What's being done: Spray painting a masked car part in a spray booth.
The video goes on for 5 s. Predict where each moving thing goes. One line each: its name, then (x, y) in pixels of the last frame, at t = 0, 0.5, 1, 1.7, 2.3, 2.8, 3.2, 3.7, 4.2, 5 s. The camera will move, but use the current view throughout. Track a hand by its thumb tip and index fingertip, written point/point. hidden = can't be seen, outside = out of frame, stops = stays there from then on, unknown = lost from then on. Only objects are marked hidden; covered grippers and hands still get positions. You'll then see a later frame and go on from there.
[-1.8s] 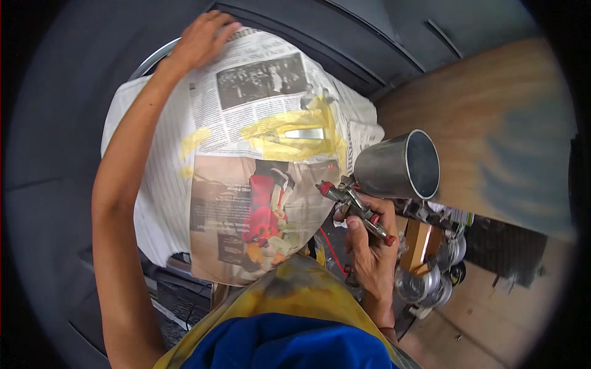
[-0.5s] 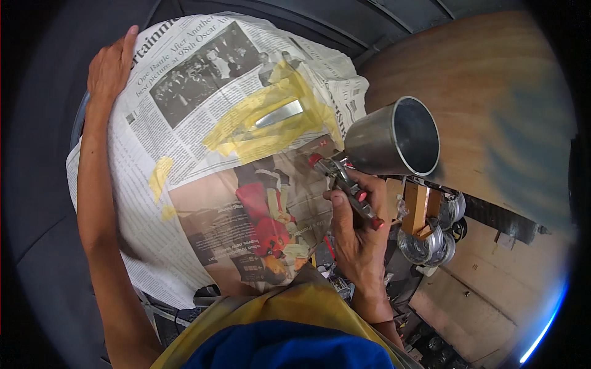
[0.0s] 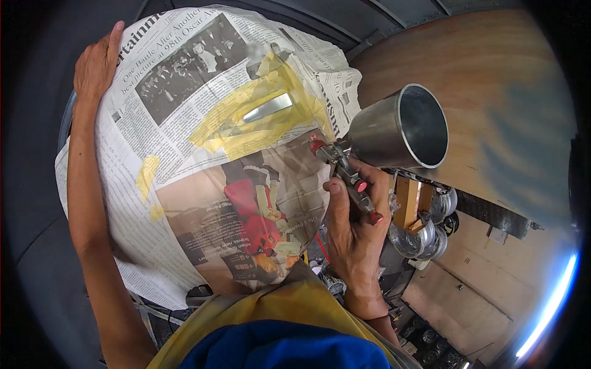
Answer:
metal spray gun with paint cup and red knobs: (358, 151) (359, 149) (358, 144) (362, 154) (345, 168) (339, 174) (364, 167) (357, 161) (364, 164) (357, 168)
right hand: (332, 186)/(347, 166) (334, 184)/(351, 164) (328, 179)/(348, 158) (335, 189)/(352, 171) (321, 206)/(336, 184) (309, 219)/(326, 193) (337, 202)/(355, 181) (333, 196)/(350, 175) (334, 199)/(354, 176) (332, 204)/(348, 184)

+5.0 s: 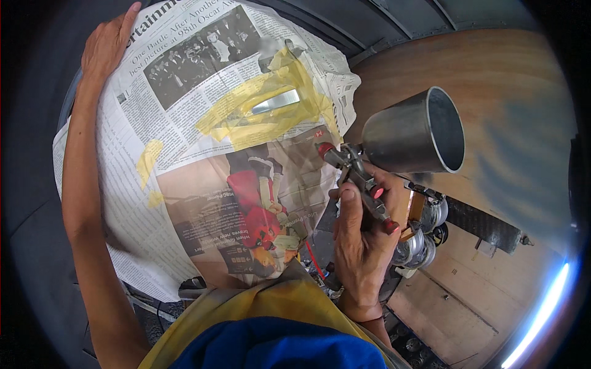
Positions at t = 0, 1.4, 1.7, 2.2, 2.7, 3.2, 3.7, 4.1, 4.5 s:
metal spray gun with paint cup and red knobs: (369, 156) (386, 158) (376, 176) (338, 214) (292, 222) (275, 251) (263, 274) (298, 256) (328, 247)
car wheel masked with newspaper and yellow tape: (205, 143) (205, 142) (205, 146) (196, 151) (188, 150) (184, 158) stops
left hand: (137, 10)/(128, 20) (136, 7)/(127, 21) (134, 13)/(127, 24) (124, 19)/(119, 27) (119, 19)/(117, 24) (112, 27)/(113, 29) (109, 33)/(112, 31) (109, 30)/(109, 36) (114, 28)/(116, 28)
right hand: (345, 189)/(359, 172) (358, 186)/(369, 173) (346, 206)/(359, 189) (306, 245)/(324, 224) (260, 251)/(282, 230) (244, 272)/(265, 256) (237, 291)/(254, 277) (271, 273)/(284, 262) (302, 262)/(317, 249)

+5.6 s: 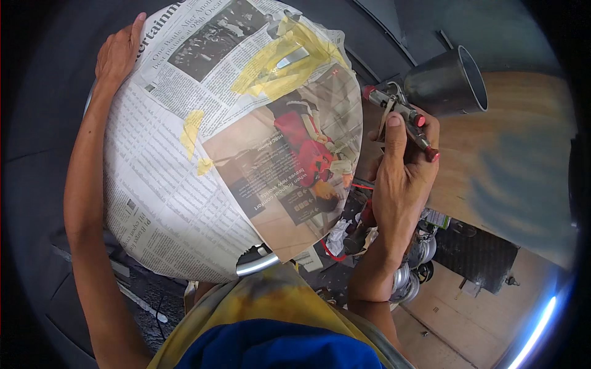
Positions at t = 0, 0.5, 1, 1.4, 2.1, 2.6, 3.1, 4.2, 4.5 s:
metal spray gun with paint cup and red knobs: (409, 97) (464, 281) hidden outside (87, 3) outside hidden hidden hidden
car wheel masked with newspaper and yellow tape: (231, 127) (227, 134) (222, 127) (235, 147) (233, 113) (251, 99) (244, 93) stops
left hand: (144, 17)/(136, 28) (126, 30)/(119, 36) (107, 29)/(110, 34) (61, 161)/(76, 171) (94, 39)/(83, 59) (131, 1)/(111, 20) unknown
right hand: (394, 118)/(395, 117) (438, 302)/(441, 274) unknown

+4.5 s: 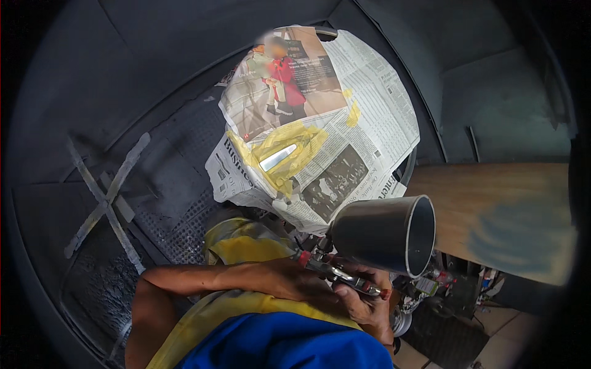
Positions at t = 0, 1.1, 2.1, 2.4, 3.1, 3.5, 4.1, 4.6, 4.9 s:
metal spray gun with paint cup and red knobs: (346, 252) (385, 189) (364, 176) (365, 176) (365, 174) (378, 173) (368, 173) (359, 170) (352, 164)
left hand: (316, 300)/(331, 287) (342, 197)/(341, 215) (330, 190)/(333, 208) (331, 191)/(334, 209) (331, 189)/(334, 208) (331, 188)/(335, 209) (330, 187)/(335, 207) (325, 188)/(329, 207) (324, 190)/(326, 206)
right hand: (329, 295)/(341, 265) (373, 210)/(381, 194) (355, 193)/(359, 182) (357, 193)/(360, 183) (357, 190)/(360, 180) (369, 187)/(373, 181) (360, 190)/(364, 181) (350, 188)/(356, 178) (344, 182)/(348, 173)

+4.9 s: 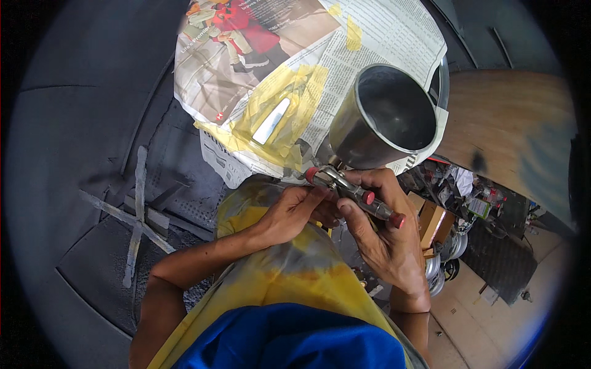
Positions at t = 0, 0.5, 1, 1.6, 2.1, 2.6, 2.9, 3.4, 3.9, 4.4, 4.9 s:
metal spray gun with paint cup and red knobs: (353, 161) (341, 163) (350, 174) (335, 168) (352, 166) (363, 166) (339, 177) (351, 168) (397, 162) (375, 180) (412, 156)
left hand: (325, 189)/(337, 203) (318, 190)/(333, 207) (309, 190)/(329, 210) (308, 190)/(325, 208) (310, 188)/(328, 210) (310, 189)/(329, 211) (310, 192)/(327, 210) (311, 189)/(329, 210) (319, 190)/(337, 210) (326, 190)/(343, 208) (324, 184)/(340, 206)
right hand: (341, 205)/(350, 180) (331, 209)/(339, 184) (340, 219)/(350, 193) (320, 218)/(331, 189) (334, 211)/(348, 185) (346, 206)/(360, 184) (323, 222)/(336, 194) (334, 211)/(346, 185) (380, 200)/(389, 183) (364, 220)/(370, 194) (394, 194)/(403, 178)

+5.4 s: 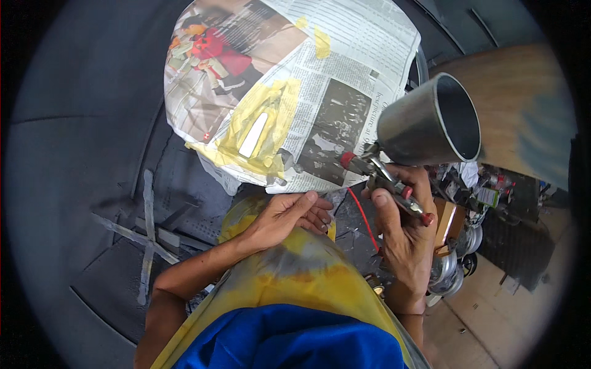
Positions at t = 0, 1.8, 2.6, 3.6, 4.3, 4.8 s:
metal spray gun with paint cup and red knobs: (388, 157) (316, 163) (290, 164) (302, 155) (322, 160) (299, 181)
left hand: (313, 194)/(329, 210) (281, 186)/(303, 207) (275, 186)/(296, 207) (279, 185)/(301, 206) (285, 189)/(308, 207) (283, 191)/(304, 207)
right hand: (375, 193)/(383, 174) (300, 204)/(315, 184) (274, 205)/(290, 182) (285, 196)/(303, 176) (309, 197)/(323, 181) (287, 218)/(299, 196)

